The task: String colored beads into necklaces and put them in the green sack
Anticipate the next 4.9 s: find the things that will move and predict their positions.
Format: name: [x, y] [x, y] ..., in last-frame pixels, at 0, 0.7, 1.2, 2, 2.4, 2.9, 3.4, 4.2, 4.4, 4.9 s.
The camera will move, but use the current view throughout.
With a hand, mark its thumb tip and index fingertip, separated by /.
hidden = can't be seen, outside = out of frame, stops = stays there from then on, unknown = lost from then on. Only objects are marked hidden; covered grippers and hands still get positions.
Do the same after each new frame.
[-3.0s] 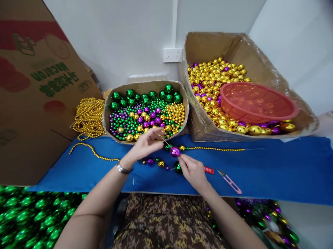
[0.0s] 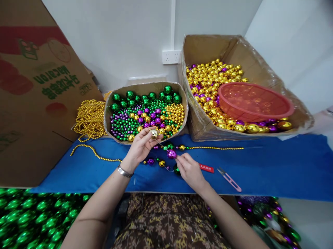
long beading needle: [163, 146] [163, 145] [167, 143] [175, 140] [163, 144] [162, 146] [162, 146] hidden hidden hidden
large purple bead: [172, 154] [172, 154] [186, 142] [184, 152] [171, 155] [170, 155] [171, 155] [170, 155] [171, 155] [173, 155]
small green bead: [165, 148] [166, 148] [181, 135] [179, 145] [166, 148] [164, 148] [165, 149] [164, 148] [167, 149] [170, 148]
large pale gold bead: [155, 134] [153, 134] [190, 177] hidden hidden hidden hidden hidden hidden hidden
large gold bead: hidden hidden hidden [141, 129] [147, 126] [154, 134] [154, 135] [159, 143] [163, 143] [166, 143]
left hand: [153, 132]/[155, 128] [151, 133]/[154, 128] [195, 185]/[198, 174] [145, 129]/[144, 123] [145, 124]/[146, 121] [151, 132]/[152, 132] [151, 133]/[151, 133] [159, 145]/[156, 139] [158, 145]/[161, 137] [131, 133]/[131, 132]
right hand: [177, 160]/[173, 159] [178, 160]/[174, 159] [192, 149]/[190, 154] [187, 158]/[184, 161] [176, 162]/[172, 163] [175, 162]/[171, 162] [176, 161]/[172, 162] [176, 161]/[174, 153] [174, 161]/[174, 150] [176, 161]/[176, 151]

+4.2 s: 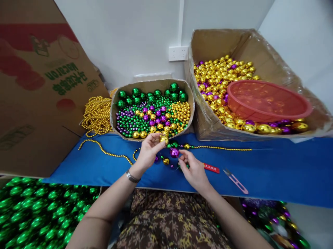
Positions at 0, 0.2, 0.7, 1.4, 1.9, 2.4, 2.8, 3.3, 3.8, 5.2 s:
long beading needle: hidden hidden hidden [167, 148] [167, 148] [169, 147] [171, 148] [172, 149] [188, 157] [271, 140]
multicolored bead necklace strand: [157, 160] [155, 159] [155, 159] [154, 158] [154, 159] [155, 159] [154, 158] [154, 158] [169, 162] [149, 161]
large purple bead: [175, 153] [176, 153] [178, 153] [174, 155] [174, 155] [176, 154] [177, 154] [178, 155] [190, 161] hidden
small green bead: [169, 146] [172, 147] [175, 147] [168, 148] [167, 149] [170, 148] [171, 148] [171, 149] hidden [177, 160]
large gold bead: [164, 140] [168, 141] [171, 141] [162, 143] [163, 144] [165, 142] [166, 143] [166, 144] [185, 155] [183, 159]
small purple bead: hidden hidden hidden [154, 131] [153, 131] [154, 134] [154, 135] [160, 141] hidden [192, 157]
left hand: [165, 142]/[161, 136] [164, 143]/[166, 135] [136, 130]/[136, 129] [154, 130]/[158, 131] [153, 130]/[159, 132] [155, 132]/[160, 135] [155, 132]/[160, 136] [161, 138]/[163, 139] [186, 150]/[184, 149] [172, 162]/[172, 157]
right hand: [181, 159]/[178, 151] [179, 159]/[179, 149] [181, 159]/[181, 149] [179, 161]/[177, 151] [180, 161]/[177, 151] [183, 160]/[179, 150] [184, 160]/[180, 150] [185, 161]/[180, 152] [195, 165]/[192, 155] [274, 137]/[262, 138]

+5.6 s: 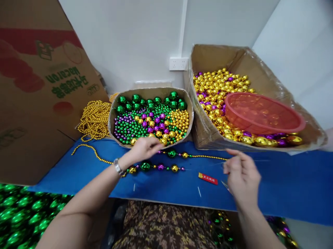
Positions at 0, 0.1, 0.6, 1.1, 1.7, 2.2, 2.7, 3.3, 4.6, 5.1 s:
long beading needle: [200, 156] [195, 148] [184, 147] [177, 148] [175, 151] [180, 154] [180, 141] [185, 137] [177, 165] [179, 157]
multicolored bead necklace strand: [145, 167] [149, 160] stops
extra-large green bead: hidden hidden [154, 101] [156, 131] [164, 142] [168, 142] [185, 149] [191, 147] [181, 169] [182, 172]
small gold bead: hidden hidden hidden hidden hidden hidden hidden [177, 127] [175, 162] hidden
left hand: [160, 144]/[160, 144] [155, 118]/[155, 118] [158, 104]/[156, 99] [155, 131]/[158, 125] [166, 147]/[165, 132] [170, 147]/[168, 134] [171, 131]/[175, 128] [179, 127]/[180, 126] [176, 161]/[174, 159] [176, 154]/[177, 156]
right hand: [234, 156]/[227, 151] [213, 157]/[207, 153] [191, 157]/[186, 155] [186, 157]/[180, 154] [184, 159]/[178, 156] [186, 160]/[181, 156] [193, 157]/[188, 157] [198, 157]/[194, 158] [189, 175]/[186, 175] [183, 166]/[179, 161]

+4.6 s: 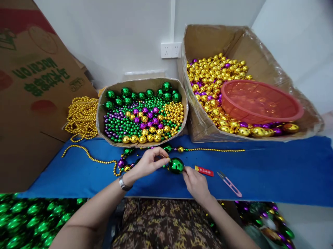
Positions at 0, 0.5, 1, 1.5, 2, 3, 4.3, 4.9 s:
long beading needle: [172, 162] [172, 155] [170, 146] [168, 151] [168, 151] [168, 152] [165, 155] [162, 150]
large purple bead: hidden hidden hidden [153, 138] [151, 138] [149, 140] [152, 146] [168, 155]
left hand: [169, 159]/[168, 157] [169, 153]/[170, 154] [159, 123]/[160, 118] [156, 141]/[155, 131] [153, 141]/[153, 131] [152, 143]/[152, 132] [155, 147]/[154, 141] [133, 130]/[133, 129]
right hand: [185, 170]/[182, 170] [177, 163]/[173, 157] [179, 157]/[175, 157] [179, 161]/[174, 157] [180, 162]/[174, 157] [180, 163]/[175, 158] [175, 162]/[169, 159] [176, 161]/[171, 159]

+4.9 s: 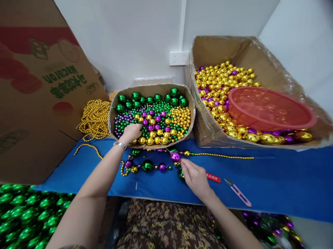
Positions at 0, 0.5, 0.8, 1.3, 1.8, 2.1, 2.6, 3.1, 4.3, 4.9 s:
small green bead: hidden [158, 138] [161, 142] [171, 150] [168, 151] [167, 152] [166, 152] [166, 150] [168, 153] [172, 153]
large gold bead: hidden hidden hidden [138, 138] [155, 140] [155, 140] [155, 141] [160, 144] [158, 144] [167, 147]
left hand: [141, 131]/[142, 130] [158, 135]/[160, 135] [163, 142]/[162, 138] [142, 140]/[142, 136] [154, 137]/[157, 133] [156, 139]/[153, 135] [160, 139]/[156, 135] [163, 145]/[157, 137] [161, 147]/[153, 137] [142, 135]/[142, 131]

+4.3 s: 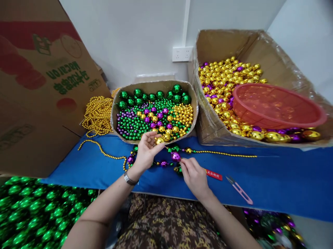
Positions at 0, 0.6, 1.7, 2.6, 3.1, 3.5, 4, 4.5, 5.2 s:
long beading needle: [167, 147] [173, 148] [168, 153] [177, 171] [190, 161] [202, 172] [297, 137] [310, 135] [186, 151]
multicolored bead necklace strand: [154, 163] [154, 163] [154, 163] [152, 165] [172, 185] [150, 170] [163, 168] [157, 172] [152, 162]
large gold bead: [179, 161] [179, 161] [179, 161] [179, 161] [179, 161] [179, 161] [153, 160] [152, 164] [150, 159]
large purple bead: [176, 157] [179, 156] [174, 159] [179, 180] [187, 182] [190, 183] [178, 171] stops
small green bead: [170, 150] [174, 150] [168, 153] hidden hidden hidden [186, 175] stops
large gold bead: [160, 141] [169, 144] [162, 147] [174, 175] [186, 178] [198, 180] [193, 167] [191, 177] [191, 177]
small purple bead: hidden hidden [155, 139] hidden hidden hidden [203, 167] [198, 177] [198, 177]
left hand: [164, 143]/[156, 134] [144, 132]/[144, 128] [154, 140]/[154, 136] [173, 173]/[172, 171] [195, 152]/[192, 151] [196, 189]/[198, 171] [167, 167]/[171, 163] [169, 178]/[172, 166] [137, 154]/[145, 150]
right hand: [182, 163]/[179, 161] [183, 161]/[181, 162] [180, 165]/[178, 165] [186, 184]/[179, 173] [189, 170]/[183, 167] [204, 168]/[197, 165] [275, 156]/[263, 156] [266, 157]/[255, 153] [230, 157]/[222, 149]

